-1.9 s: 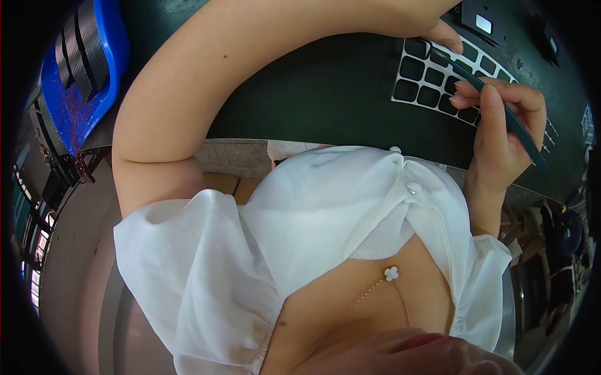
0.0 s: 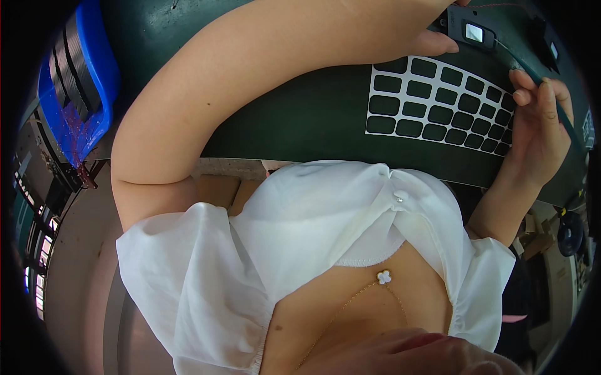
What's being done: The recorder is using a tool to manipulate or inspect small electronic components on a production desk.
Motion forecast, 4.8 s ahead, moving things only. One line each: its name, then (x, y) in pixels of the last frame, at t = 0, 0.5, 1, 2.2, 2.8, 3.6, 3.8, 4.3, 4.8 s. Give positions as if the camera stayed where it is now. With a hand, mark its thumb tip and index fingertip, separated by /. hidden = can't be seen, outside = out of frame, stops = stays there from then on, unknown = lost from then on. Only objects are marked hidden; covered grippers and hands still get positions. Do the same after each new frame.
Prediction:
teal tweezers: hidden (542, 85) hidden (538, 81) (541, 85) (533, 85) (534, 89) (534, 89) (579, 118)
black wired module with silver window: hidden hidden (470, 30) (467, 29) (473, 33) (470, 39) (469, 39) (466, 44) (467, 29)
thin black adhesive gasket: hidden (479, 35) hidden (471, 32) (474, 35) (472, 40) (471, 41) (469, 43) hidden

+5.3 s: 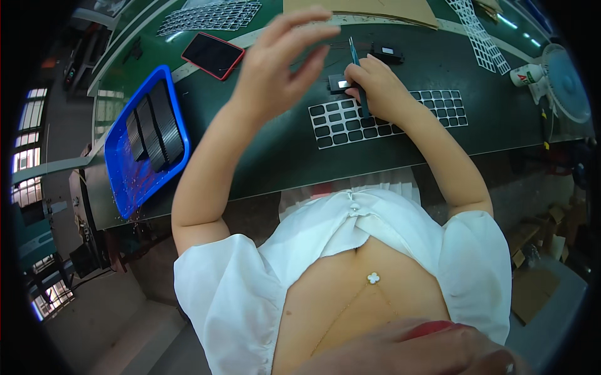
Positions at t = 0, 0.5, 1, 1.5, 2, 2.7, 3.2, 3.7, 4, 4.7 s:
teal tweezers: (359, 77) (399, 34) (390, 65) (417, 50) (388, 111) (371, 103) (369, 104) (381, 92) (402, 65) (402, 62)
black wired module with silver window: (342, 83) (361, 25) hidden hidden hidden hidden hidden hidden hidden hidden
black wired module with silver window: hidden hidden (341, 56) (332, 71) (338, 81) stops
stack of black wired modules: (387, 53) (387, 53) (357, 54) (390, 40) (392, 50) stops
left hand: (323, 50)/(337, 32) (181, 45)/outside (345, 67)/(330, 45) (333, 77)/(329, 55) (315, 128)/(319, 118) (340, 157)/(336, 131) (339, 157)/(335, 131) (333, 161)/(331, 129) (327, 146)/(329, 122) (321, 87)/(324, 67)
right hand: (359, 88)/(357, 80) (383, 41)/(386, 36) (358, 64)/(368, 55) (408, 48)/(408, 41) (384, 104)/(381, 101) (355, 99)/(356, 98) (354, 101)/(357, 99) (361, 92)/(367, 86) (391, 62)/(395, 58) (396, 61)/(397, 60)

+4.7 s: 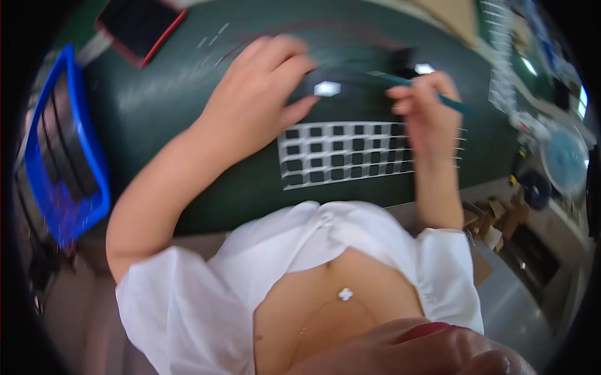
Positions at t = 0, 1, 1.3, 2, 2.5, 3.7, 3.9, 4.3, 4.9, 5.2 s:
teal tweezers: (424, 91) (394, 101) (395, 99) (402, 99) (404, 99) (407, 98) (406, 98) (407, 101) (407, 104) (403, 101)
black wired module with silver window: (325, 87) (322, 85) (322, 84) (332, 83) stops
thin black adhesive gasket: hidden (316, 87) (316, 86) (326, 85) (325, 81) (329, 79) stops
left hand: (297, 92)/(310, 66) (297, 96)/(291, 86) (295, 88)/(290, 81) (306, 95)/(303, 89) (300, 100)/(299, 81) (296, 102)/(300, 77) (295, 102)/(301, 78) (293, 103)/(301, 77) (294, 106)/(304, 76) (297, 101)/(306, 74)
right hand: (418, 86)/(419, 84) (395, 98)/(399, 95) (396, 98)/(399, 94) (404, 98)/(407, 95) stops

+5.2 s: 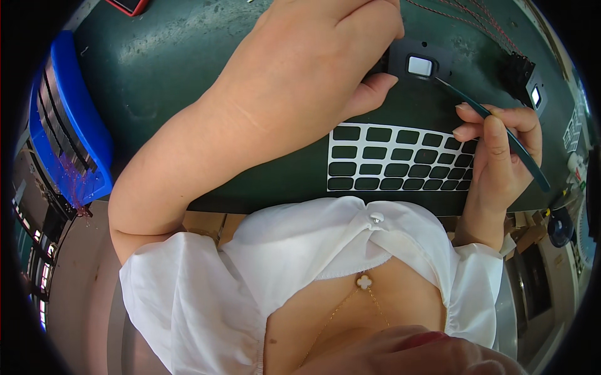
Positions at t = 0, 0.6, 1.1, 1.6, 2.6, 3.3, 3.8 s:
teal tweezers: (496, 122) (493, 122) (492, 124) (492, 126) (469, 95) (567, 154) hidden
right hand: (488, 120)/(498, 114) (483, 118)/(492, 114) (486, 119)/(487, 113) (486, 119)/(483, 113) (448, 87)/(467, 66) unknown

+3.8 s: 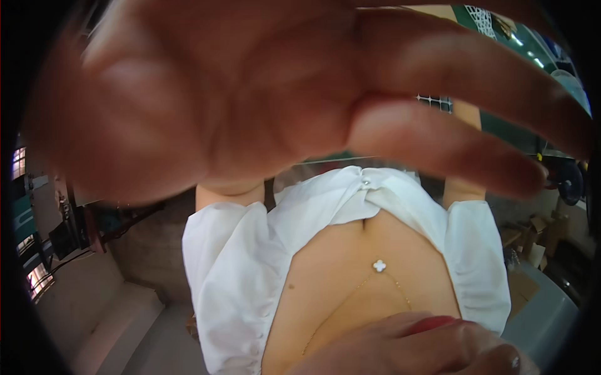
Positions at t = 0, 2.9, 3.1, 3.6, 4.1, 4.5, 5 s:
stack of black wired modules: hidden (429, 57) (429, 59) (423, 53) (414, 44) (394, 50) (378, 46)
right hand: (429, 56)/(433, 40) (423, 64)/(424, 49) (423, 64)/(424, 48) (418, 62)/(431, 55) (412, 48)/(422, 48) (410, 39)/(395, 37) (415, 41)/(390, 48)

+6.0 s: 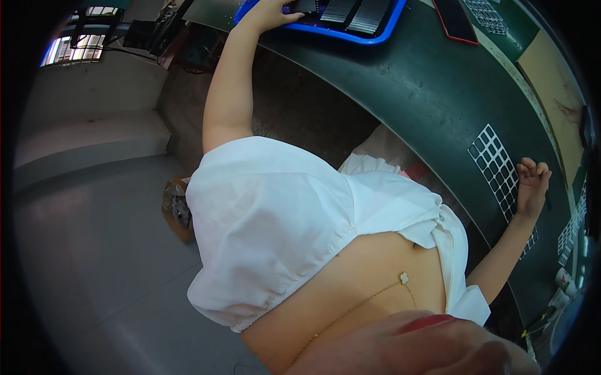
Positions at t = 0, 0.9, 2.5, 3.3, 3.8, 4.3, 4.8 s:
stack of black wired modules: (304, 7) (319, 5) hidden hidden hidden hidden hidden
left hand: (295, 18)/(295, 6) (322, 6)/outside unknown

